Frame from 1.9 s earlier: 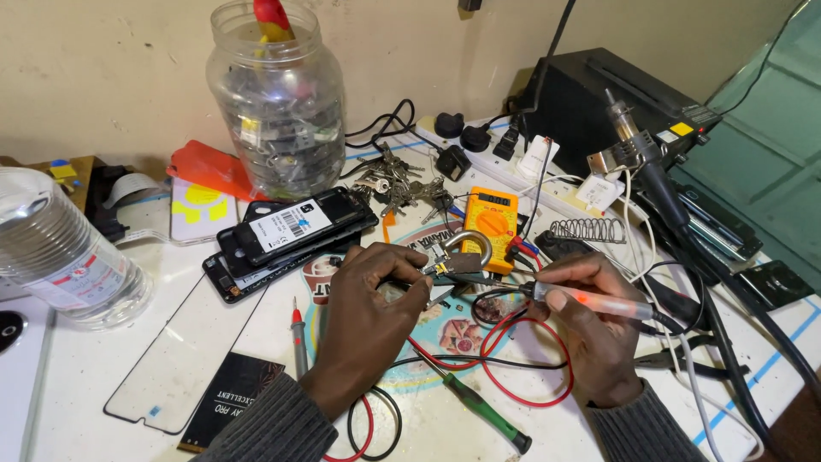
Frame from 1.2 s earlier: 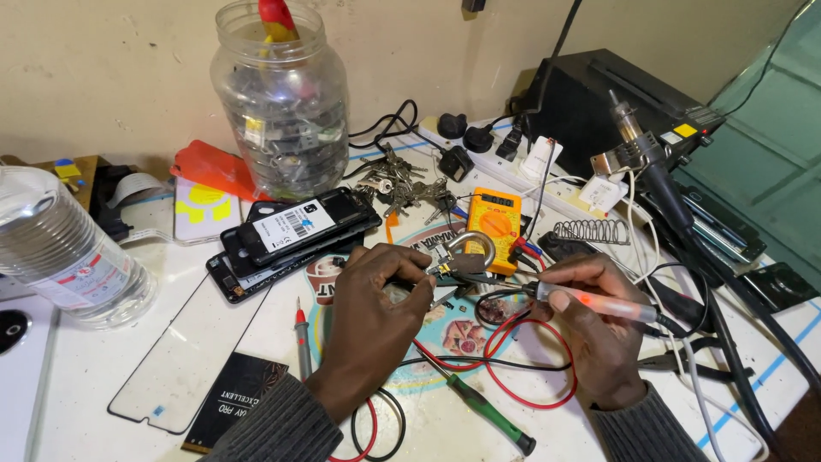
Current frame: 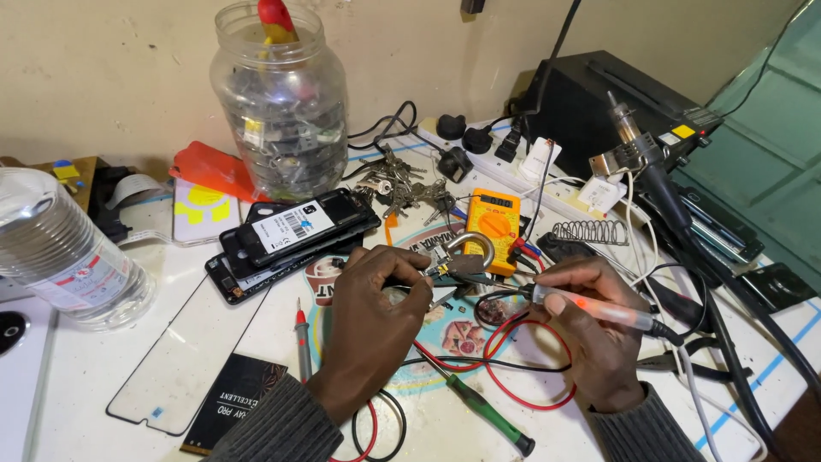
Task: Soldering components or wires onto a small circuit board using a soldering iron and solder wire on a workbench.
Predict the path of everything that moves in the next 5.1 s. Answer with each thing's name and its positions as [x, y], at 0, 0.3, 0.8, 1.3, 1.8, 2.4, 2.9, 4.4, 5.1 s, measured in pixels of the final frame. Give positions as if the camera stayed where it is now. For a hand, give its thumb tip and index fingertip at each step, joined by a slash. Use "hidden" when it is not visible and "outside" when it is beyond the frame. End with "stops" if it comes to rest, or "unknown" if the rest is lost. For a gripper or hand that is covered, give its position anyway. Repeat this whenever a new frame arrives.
soldering iron with translucent handle: [572, 302] [566, 309] [563, 314] [563, 316] [567, 313] [566, 316] [562, 314] [597, 277] [617, 258]
left hand: [425, 283]/[419, 298] [422, 285]/[418, 300] [421, 287]/[419, 299] [420, 286]/[417, 302] [424, 285]/[418, 300] [427, 285]/[419, 301] [428, 283]/[418, 301] [407, 248]/[408, 228] [457, 270]/[454, 264]
right hand: [554, 297]/[545, 282] [551, 301]/[541, 285] [549, 306]/[538, 288] [548, 305]/[539, 289] [552, 307]/[540, 290] [551, 308]/[538, 292] [547, 307]/[537, 291] [595, 261]/[582, 263] [608, 255]/[609, 242]

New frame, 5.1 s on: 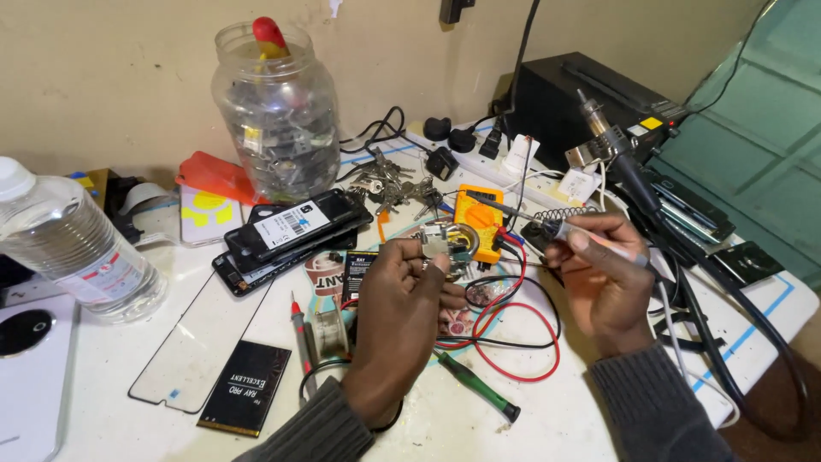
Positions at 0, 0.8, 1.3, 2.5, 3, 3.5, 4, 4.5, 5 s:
soldering iron with translucent handle: [584, 239] [534, 242] [537, 241] [536, 243] [536, 243] [534, 244] [546, 238] [537, 246] [553, 243]
small circuit board: [435, 246] [397, 237] [398, 235] stops
left hand: [437, 253]/[436, 251] [399, 243]/[397, 244] [403, 246]/[402, 245] [402, 244]/[400, 245] [403, 244]/[402, 245] [404, 245]/[401, 245] [400, 244]/[399, 241] stops
right hand: [575, 237]/[576, 225] [515, 247]/[519, 230] [521, 245]/[527, 231] [522, 249]/[525, 230] [522, 250]/[525, 232] [520, 250]/[523, 231] [532, 243]/[538, 229] [522, 252]/[525, 233] [536, 244]/[543, 230]

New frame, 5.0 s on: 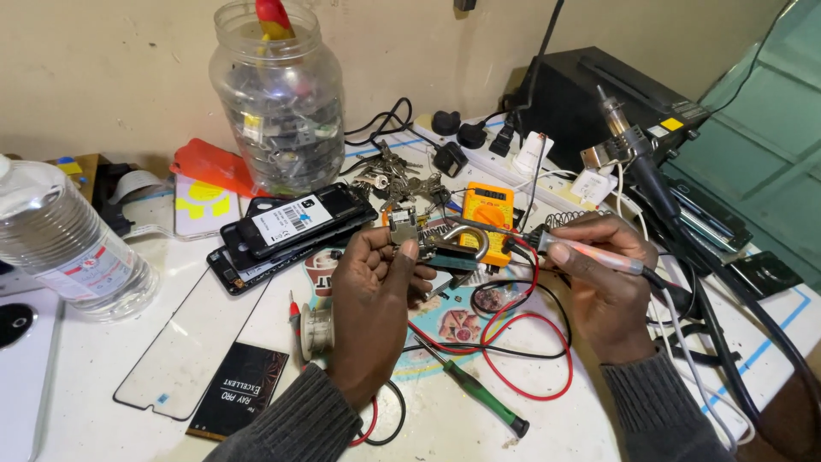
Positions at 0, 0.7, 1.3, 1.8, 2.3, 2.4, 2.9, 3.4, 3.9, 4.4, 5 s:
small circuit board: [405, 230] [405, 230] [401, 229] [402, 230] [406, 229] [406, 231] [406, 229] [407, 228] [407, 229] [408, 230] [417, 246]
right hand: [554, 250]/[561, 235] [540, 260]/[548, 240] [544, 259]/[550, 241] [555, 251]/[557, 235] [543, 253]/[550, 235] [542, 253]/[549, 236] [546, 248]/[547, 235] [542, 251]/[547, 240] [545, 238]/[544, 230] [550, 226]/[552, 235] [564, 245]/[569, 238]

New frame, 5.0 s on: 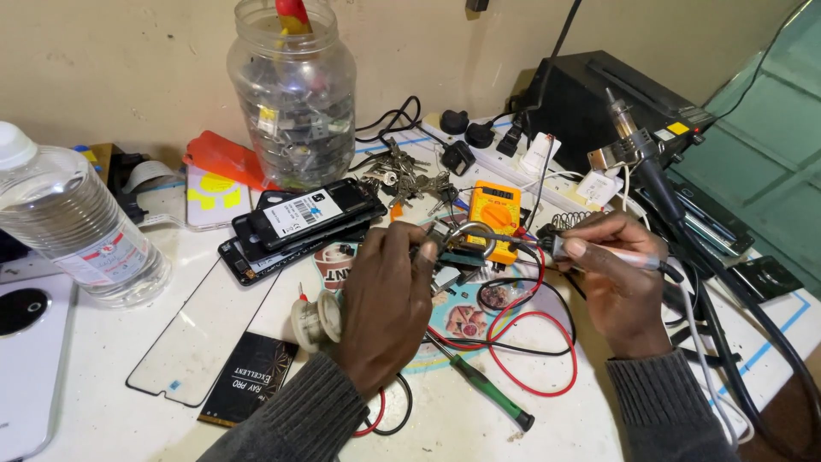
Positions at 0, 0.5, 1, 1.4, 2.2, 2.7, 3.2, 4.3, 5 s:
soldering iron with translucent handle: [588, 253] [565, 276] [560, 283] [564, 287] [553, 293] [599, 251] [579, 266] [572, 271] [571, 271]
small circuit board: [430, 239] [422, 235] [421, 234] [417, 231] [419, 229] [411, 226] [419, 225] stops
left hand: [420, 237]/[421, 235] [417, 243]/[411, 242] [414, 242]/[404, 238] [415, 239]/[404, 234] [421, 243]/[411, 246] [409, 234]/[408, 227] [419, 233]/[421, 232] [417, 234]/[416, 225] [416, 234]/[416, 224]
right hand: [573, 241]/[578, 235] [539, 278]/[551, 264] [532, 286]/[545, 276] [527, 291]/[542, 280] [530, 294]/[543, 293] [612, 242]/[616, 243] [570, 269]/[572, 251] [555, 276]/[562, 254] [555, 273]/[561, 253]

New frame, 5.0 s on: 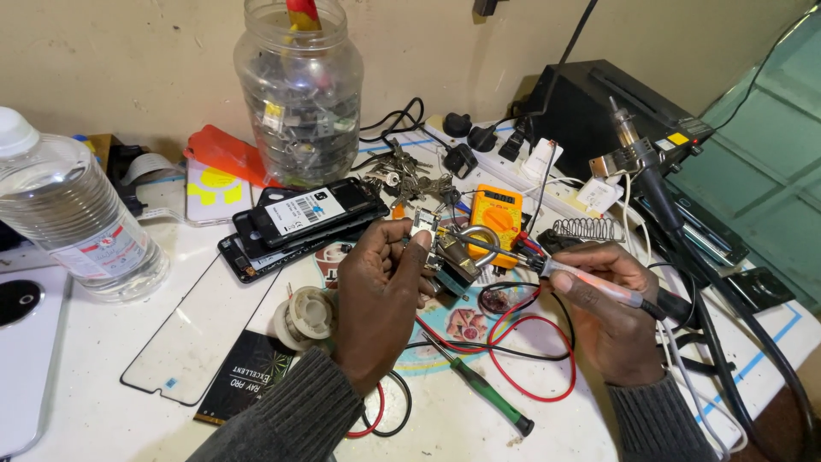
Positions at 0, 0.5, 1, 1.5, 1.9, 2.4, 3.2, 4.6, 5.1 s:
soldering iron with translucent handle: [576, 277] [595, 278] [583, 277] [600, 273] [604, 274] [594, 279] [594, 281] [548, 322] [591, 297]
small circuit board: [425, 230] [422, 223] [427, 224] [422, 222] [424, 221] [446, 212] [448, 212] [427, 236] [419, 234]
left hand: [424, 236]/[422, 226] [418, 233]/[423, 232] [424, 235]/[426, 231] [422, 231]/[422, 232] [422, 232]/[421, 229] [442, 211]/[441, 221] [445, 222]/[441, 218] [422, 238]/[410, 245] [417, 237]/[412, 252]
right hand: [559, 279]/[566, 259] [581, 277]/[587, 263] [568, 281]/[571, 259] [586, 274]/[589, 260] [591, 279]/[595, 259] [577, 269]/[580, 266] [580, 275]/[581, 271] [522, 303]/[540, 315] [576, 293]/[588, 288]

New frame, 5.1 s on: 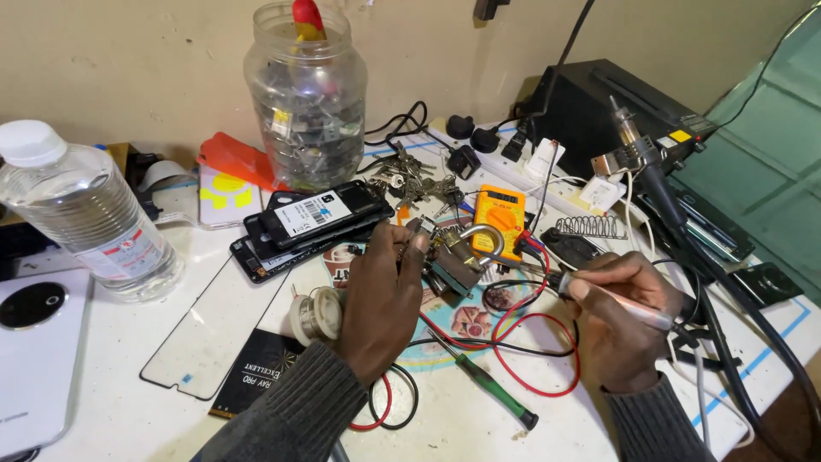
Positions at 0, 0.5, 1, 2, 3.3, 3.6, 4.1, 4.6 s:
soldering iron with translucent handle: [593, 294] [570, 294] [573, 294] [570, 294] [581, 294] [579, 293] [577, 291] [588, 293]
left hand: [422, 236]/[417, 252] [420, 229]/[420, 241] [420, 228]/[422, 237] stops
right hand: [577, 290]/[590, 285] [547, 289]/[559, 276] [553, 290]/[561, 275] [548, 288]/[557, 275] [565, 292]/[573, 276] [563, 290]/[572, 275] [563, 288]/[570, 277] [576, 285]/[580, 279]

